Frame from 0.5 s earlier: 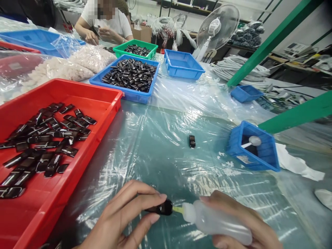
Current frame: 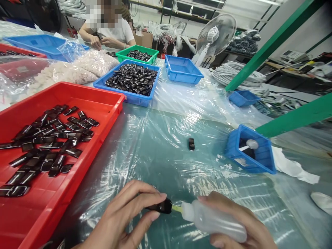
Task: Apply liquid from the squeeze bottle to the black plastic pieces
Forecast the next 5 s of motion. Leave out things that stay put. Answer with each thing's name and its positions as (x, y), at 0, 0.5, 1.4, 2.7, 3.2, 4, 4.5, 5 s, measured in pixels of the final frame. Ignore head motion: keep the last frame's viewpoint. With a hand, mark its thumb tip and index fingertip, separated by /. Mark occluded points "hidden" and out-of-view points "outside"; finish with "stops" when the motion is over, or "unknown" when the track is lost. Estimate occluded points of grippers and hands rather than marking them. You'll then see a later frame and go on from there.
translucent squeeze bottle with yellow nozzle: hidden hidden (205, 177) (205, 177) (212, 175) (227, 186) (214, 216) (214, 225)
glossy black plastic piece: (160, 206) (153, 192) (137, 176) hidden hidden hidden hidden hidden
glossy black plastic piece: (191, 144) (191, 144) (191, 144) (191, 144) (191, 144) (165, 194) (147, 186) (151, 200)
left hand: (153, 211)/(166, 200) (147, 195)/(157, 184) (135, 179)/(143, 170) unknown

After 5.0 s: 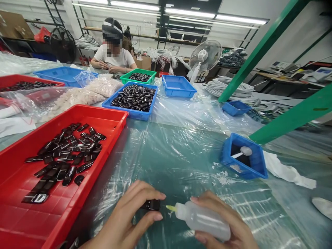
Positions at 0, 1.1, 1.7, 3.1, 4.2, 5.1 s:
translucent squeeze bottle with yellow nozzle: (202, 220) (199, 220) (199, 221) (205, 214) (202, 212) (195, 182)
glossy black plastic piece: (151, 205) (156, 221) (156, 221) (160, 214) (160, 217) (150, 195)
left hand: (160, 211)/(166, 200) (168, 230)/(171, 213) (168, 229)/(172, 213) (160, 221)/(169, 205) (160, 222)/(168, 206) (149, 199)/(154, 188)
right hand: (195, 229)/(191, 203) (194, 228)/(189, 208) (194, 228)/(189, 208) (199, 222)/(196, 201) (201, 224)/(197, 202) (198, 186)/(203, 179)

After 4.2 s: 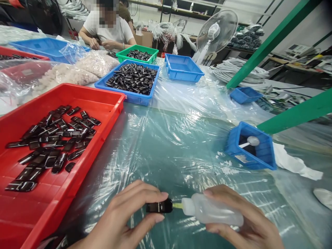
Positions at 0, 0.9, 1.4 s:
translucent squeeze bottle with yellow nozzle: (212, 210) (200, 173) (199, 173)
glossy black plastic piece: (160, 206) (149, 185) (151, 187)
left hand: (160, 214)/(170, 199) (148, 189)/(154, 178) (151, 190)/(158, 180)
right hand: (206, 218)/(204, 196) (202, 176)/(208, 169) (175, 209)/(164, 212)

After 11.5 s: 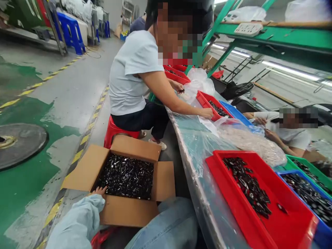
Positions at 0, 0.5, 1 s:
left hand: (108, 194)/(107, 191) (101, 204)/(103, 198) (90, 194)/(88, 190)

